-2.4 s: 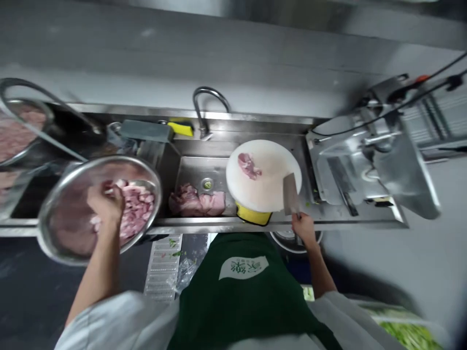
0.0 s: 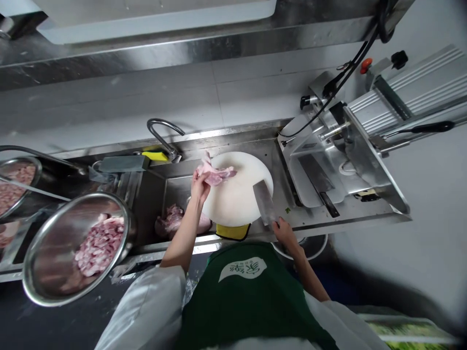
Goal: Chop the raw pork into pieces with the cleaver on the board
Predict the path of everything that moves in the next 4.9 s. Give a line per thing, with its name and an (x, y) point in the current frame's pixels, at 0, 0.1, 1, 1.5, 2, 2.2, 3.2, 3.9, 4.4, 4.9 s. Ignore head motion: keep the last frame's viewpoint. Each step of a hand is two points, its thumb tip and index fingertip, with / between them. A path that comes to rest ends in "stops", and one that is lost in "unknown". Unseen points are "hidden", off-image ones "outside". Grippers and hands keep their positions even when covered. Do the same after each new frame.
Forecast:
piece of raw pork: (215, 173) (221, 185) (229, 191) (225, 187) (204, 161) (199, 157) (231, 197) (230, 190) (230, 203) (233, 202)
left hand: (209, 175)/(204, 172) (212, 189)/(206, 186) (229, 187)/(230, 186) (228, 182)/(231, 179) (211, 155)/(205, 142) (202, 151)/(204, 143) (230, 191)/(228, 182) (228, 192)/(230, 175) (227, 210)/(226, 206) (227, 196)/(226, 192)

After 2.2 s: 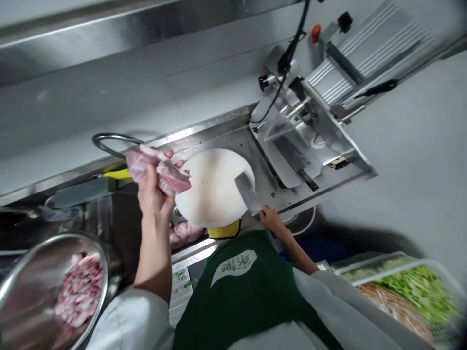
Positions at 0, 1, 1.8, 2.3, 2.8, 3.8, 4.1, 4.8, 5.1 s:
steel cleaver: (249, 194) (248, 193) (248, 191) (249, 191) (249, 191) (212, 195) (205, 194) (185, 183) (197, 180)
piece of raw pork: (158, 170) (215, 198) (213, 191) (215, 204) (218, 203) (216, 203) (213, 202) stops
left hand: (157, 164)/(161, 153) (212, 192)/(208, 184) (211, 194)/(208, 175) (214, 213)/(212, 209) (210, 199)/(208, 195) (210, 200)/(212, 200) (210, 200)/(212, 200) (207, 209)/(208, 206) (206, 212)/(206, 211)
right hand: (261, 211)/(261, 212) (261, 210)/(261, 211) (261, 209)/(262, 210) (261, 209)/(261, 211) (262, 208)/(262, 209) (234, 204)/(233, 201) (224, 201)/(226, 199) (201, 188)/(205, 188) (216, 192)/(221, 192)

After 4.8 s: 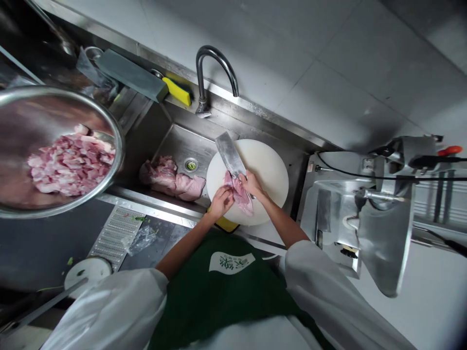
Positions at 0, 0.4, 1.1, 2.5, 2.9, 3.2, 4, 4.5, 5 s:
steel cleaver: (231, 157) (247, 167) (248, 200) (221, 153) (245, 147) (246, 189) (265, 211) (252, 196) (260, 197)
left hand: (232, 196)/(235, 194) (229, 198)/(230, 197) (243, 199)/(243, 200) (233, 186)/(235, 187) (228, 186)/(229, 186) (246, 199)/(246, 198) (239, 204)/(241, 200) (217, 210)/(219, 209) (232, 204)/(234, 203)
right hand: (241, 173)/(242, 175) (255, 193)/(256, 194) (260, 224)/(261, 224) (234, 173)/(235, 174) (251, 172)/(251, 174) (260, 212)/(260, 213) (277, 230)/(278, 233) (262, 218)/(263, 218) (271, 220)/(270, 220)

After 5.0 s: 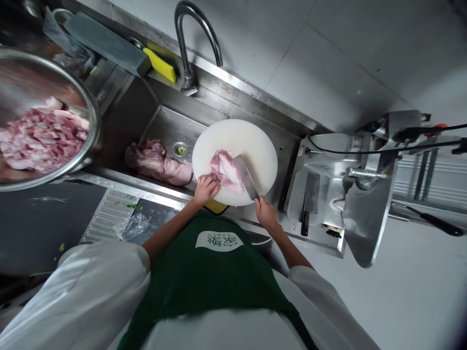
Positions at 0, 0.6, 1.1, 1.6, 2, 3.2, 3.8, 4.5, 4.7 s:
steel cleaver: (247, 179) (245, 192) (241, 170) (262, 173) (262, 181) (212, 137) (236, 188) (219, 163) (212, 148)
piece of raw pork: (227, 171) (227, 171) (228, 174) (229, 177) (229, 181) (222, 176) (225, 172) (220, 170) (220, 172)
left hand: (218, 186)/(220, 184) (215, 189)/(217, 187) (215, 189)/(217, 189) (224, 176)/(223, 173) (232, 199)/(235, 197) (220, 184)/(219, 180) (231, 187)/(232, 188) (229, 186)/(227, 188) (228, 188)/(228, 190)
right hand: (256, 201)/(256, 202) (257, 213)/(257, 214) (254, 193)/(255, 195) (269, 195)/(269, 199) (268, 203)/(267, 207) (224, 157)/(226, 158) (245, 208)/(245, 207) (231, 184)/(233, 184) (221, 167)/(224, 167)

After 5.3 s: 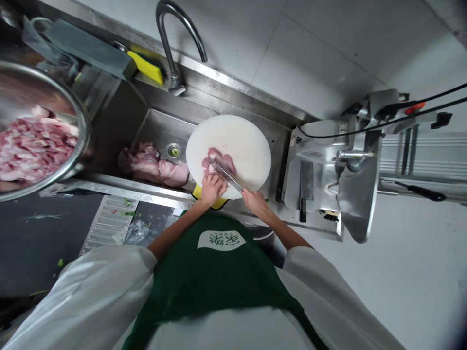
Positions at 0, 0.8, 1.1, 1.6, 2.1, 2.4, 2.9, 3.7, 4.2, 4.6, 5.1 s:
steel cleaver: (229, 177) (224, 168) (243, 191) (246, 195) (214, 151) (198, 151) (241, 161) (243, 133) (241, 154) (229, 156) (217, 158)
piece of raw pork: (219, 164) (218, 167) (220, 165) (218, 169) (195, 166) (191, 167) (174, 145) (209, 164) (208, 165) stops
left hand: (224, 184)/(223, 182) (226, 180)/(227, 181) (223, 181)/(223, 178) (198, 187)/(204, 185) (173, 171)/(166, 167) (155, 168)/(145, 166) (177, 144)/(166, 138) (191, 168)/(184, 168) (188, 167)/(181, 167) (187, 166)/(181, 165) (185, 163)/(181, 163)
right hand: (244, 194)/(245, 194) (239, 188)/(239, 187) (256, 207)/(258, 207) (260, 212)/(262, 211) (222, 179)/(223, 176) (209, 171)/(210, 168) (245, 180)/(245, 181) (240, 171)/(242, 168) (247, 176)/(247, 179) (235, 178)/(236, 179) (225, 184)/(227, 184)

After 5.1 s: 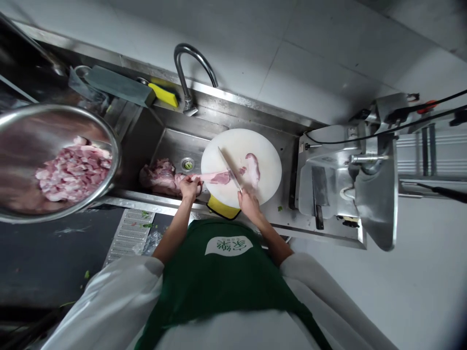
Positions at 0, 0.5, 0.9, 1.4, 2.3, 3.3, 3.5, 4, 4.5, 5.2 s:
steel cleaver: (230, 169) (249, 140) (243, 183) (257, 179) (251, 181) (237, 173) (243, 185) (248, 149) (270, 170) (240, 165)
piece of raw pork: (218, 178) (218, 177) (217, 177) (226, 178) (233, 181) (232, 184) (232, 185) (226, 182) (230, 186) (234, 183)
left hand: (200, 176)/(196, 175) (200, 175)/(195, 174) (206, 172)/(203, 167) (233, 184)/(230, 183) (229, 186)/(237, 178) (234, 183)/(236, 182) (235, 183)/(236, 183) (222, 180)/(221, 181) (239, 175)/(241, 172) (237, 180)/(239, 180)
right hand: (239, 193)/(240, 193) (250, 181)/(251, 181) (253, 207)/(254, 209) (260, 203)/(260, 204) (259, 204)/(260, 206) (250, 198)/(251, 200) (254, 206)/(255, 208) (254, 176)/(252, 181) (270, 197)/(267, 201) (246, 190)/(247, 192)

